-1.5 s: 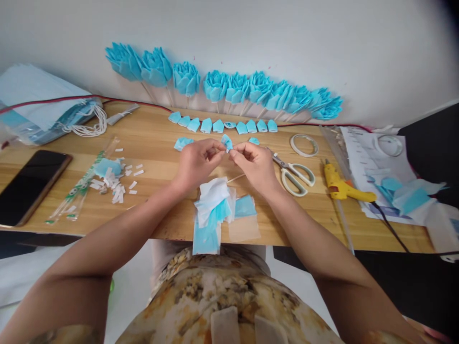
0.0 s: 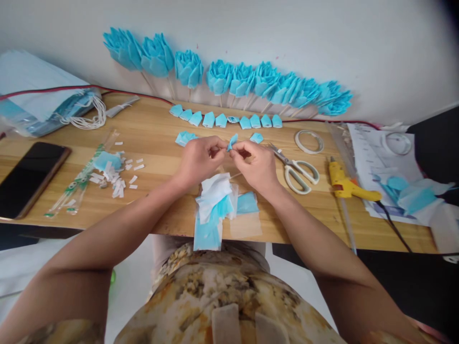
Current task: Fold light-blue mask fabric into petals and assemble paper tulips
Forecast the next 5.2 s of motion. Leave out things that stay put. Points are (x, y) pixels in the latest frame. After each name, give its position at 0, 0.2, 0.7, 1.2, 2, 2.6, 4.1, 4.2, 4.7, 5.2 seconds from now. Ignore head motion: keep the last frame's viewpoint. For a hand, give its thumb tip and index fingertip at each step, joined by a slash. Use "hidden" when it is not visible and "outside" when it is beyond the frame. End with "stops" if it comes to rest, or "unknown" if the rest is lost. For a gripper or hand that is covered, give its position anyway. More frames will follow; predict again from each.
left hand: (218, 153)/(226, 153) (220, 152)/(225, 153) (221, 151)/(224, 155) (225, 140)/(221, 141) (226, 148)/(218, 156) (226, 141)/(219, 144) (223, 150)/(226, 154) (222, 150)/(226, 154) (187, 125)/(185, 131) (139, 148)/(131, 150)
right hand: (234, 153)/(231, 156) (233, 152)/(231, 156) (233, 153)/(231, 157) (236, 147)/(234, 151) (233, 148)/(232, 156) (233, 147)/(237, 152) (234, 154)/(233, 157) (234, 154)/(233, 157) (238, 146)/(239, 150) (231, 152)/(233, 157)

